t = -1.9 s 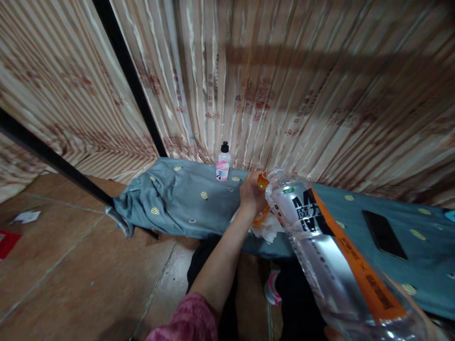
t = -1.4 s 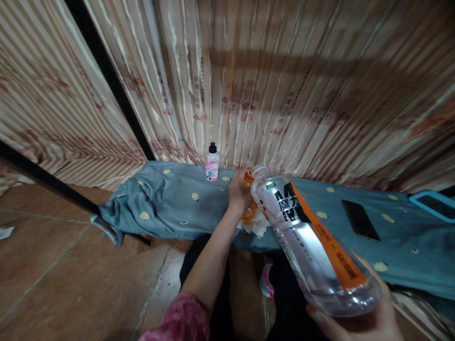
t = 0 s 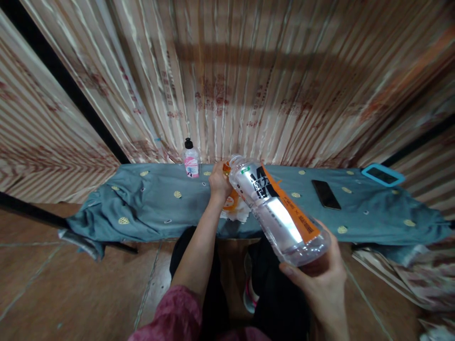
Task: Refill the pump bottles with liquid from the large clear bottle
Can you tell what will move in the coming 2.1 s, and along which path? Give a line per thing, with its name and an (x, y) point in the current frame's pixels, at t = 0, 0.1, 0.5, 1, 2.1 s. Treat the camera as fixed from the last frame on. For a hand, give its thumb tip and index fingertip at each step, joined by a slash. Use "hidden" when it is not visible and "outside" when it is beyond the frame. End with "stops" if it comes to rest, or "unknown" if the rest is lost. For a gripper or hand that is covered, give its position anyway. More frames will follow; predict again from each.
right hand: (277, 258)/(308, 222) (277, 259)/(307, 222) (276, 260)/(308, 224) (282, 259)/(312, 226) (283, 257)/(316, 229)

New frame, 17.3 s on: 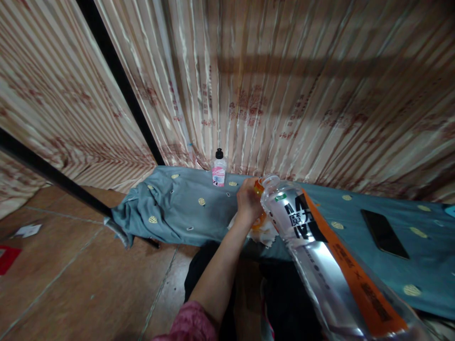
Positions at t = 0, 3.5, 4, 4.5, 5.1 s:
large clear bottle with orange and silver label: (331, 266) hidden hidden hidden (316, 250)

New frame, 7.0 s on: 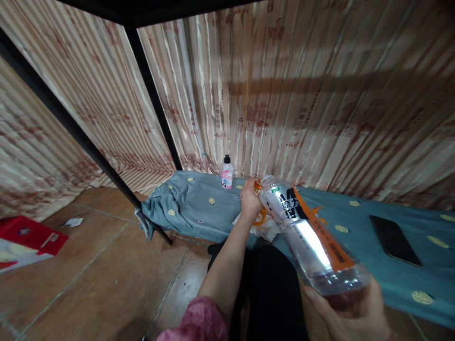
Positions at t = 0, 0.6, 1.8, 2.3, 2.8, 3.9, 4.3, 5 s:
right hand: (303, 282)/(342, 262) (300, 281)/(342, 261) (298, 281)/(348, 256) (295, 278)/(347, 254) (297, 283)/(350, 254) (296, 282)/(351, 256) (296, 280)/(348, 263) (298, 283)/(347, 261)

